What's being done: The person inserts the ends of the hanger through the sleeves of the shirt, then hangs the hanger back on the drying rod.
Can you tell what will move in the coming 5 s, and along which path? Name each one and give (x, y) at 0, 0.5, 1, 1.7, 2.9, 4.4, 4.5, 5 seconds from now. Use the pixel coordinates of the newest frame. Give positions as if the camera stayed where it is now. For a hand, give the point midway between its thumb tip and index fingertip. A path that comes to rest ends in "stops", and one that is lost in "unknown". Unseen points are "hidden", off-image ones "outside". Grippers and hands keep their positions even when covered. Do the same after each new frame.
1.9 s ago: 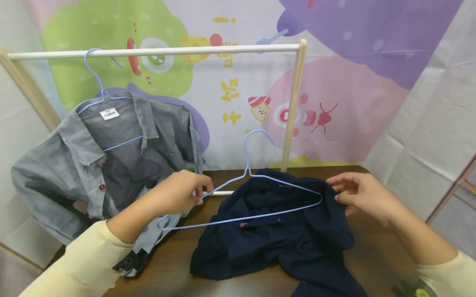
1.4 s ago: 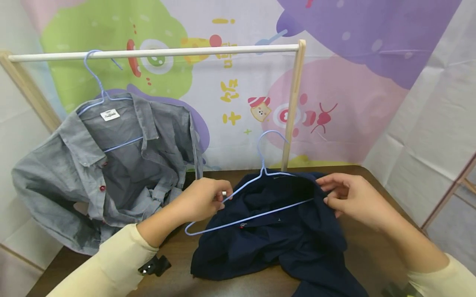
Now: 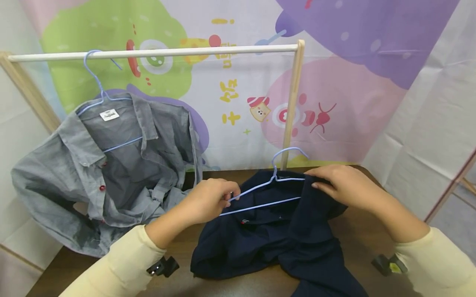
light blue wire hanger: (274, 180) (280, 181) (279, 182) (288, 183) (297, 171) (278, 163) (278, 161) (274, 166)
left hand: (231, 198) (236, 199) (236, 201) (225, 194) (211, 194) (240, 211) (246, 213) (244, 197)
right hand: (302, 178) (303, 180) (302, 180) (306, 180) (313, 174) (301, 171) (300, 171) (296, 172)

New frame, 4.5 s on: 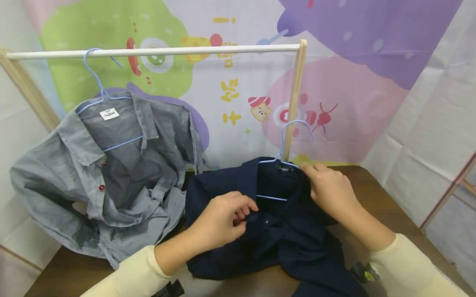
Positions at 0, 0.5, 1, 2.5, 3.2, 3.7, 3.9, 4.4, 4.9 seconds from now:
light blue wire hanger: (279, 161) (275, 167) (263, 173) (243, 166) (221, 145) (228, 155) (229, 152) (250, 158) (254, 159)
navy shirt with red buttons: (269, 226) (267, 228) (265, 230) (259, 227) (254, 214) (260, 218) (258, 217) (264, 223) (264, 224)
left hand: (247, 213) (245, 197) (230, 188) (210, 177) (194, 164) (198, 165) (199, 165) (214, 171) (213, 174)
right hand: (301, 171) (297, 172) (295, 173) (307, 176) (326, 167) (334, 159) (330, 172) (298, 169) (299, 163)

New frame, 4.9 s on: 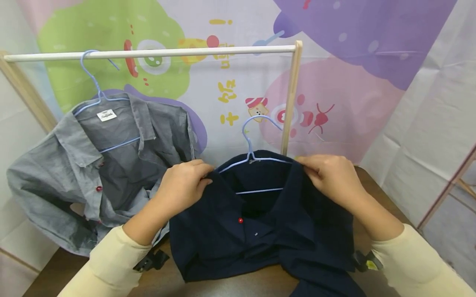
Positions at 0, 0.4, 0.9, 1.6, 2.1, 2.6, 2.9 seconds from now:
light blue wire hanger: (251, 159) (237, 170) (194, 160) (155, 145) (130, 126) (129, 117) (126, 108)
navy shirt with red buttons: (260, 224) (257, 227) (246, 222) (222, 211) (205, 203) (199, 198) (198, 191)
left hand: (210, 175) (200, 180) (166, 182) (131, 175) (101, 167) (99, 158) (99, 153)
right hand: (295, 164) (293, 175) (314, 164) (308, 155) (298, 145) (282, 132) (278, 131)

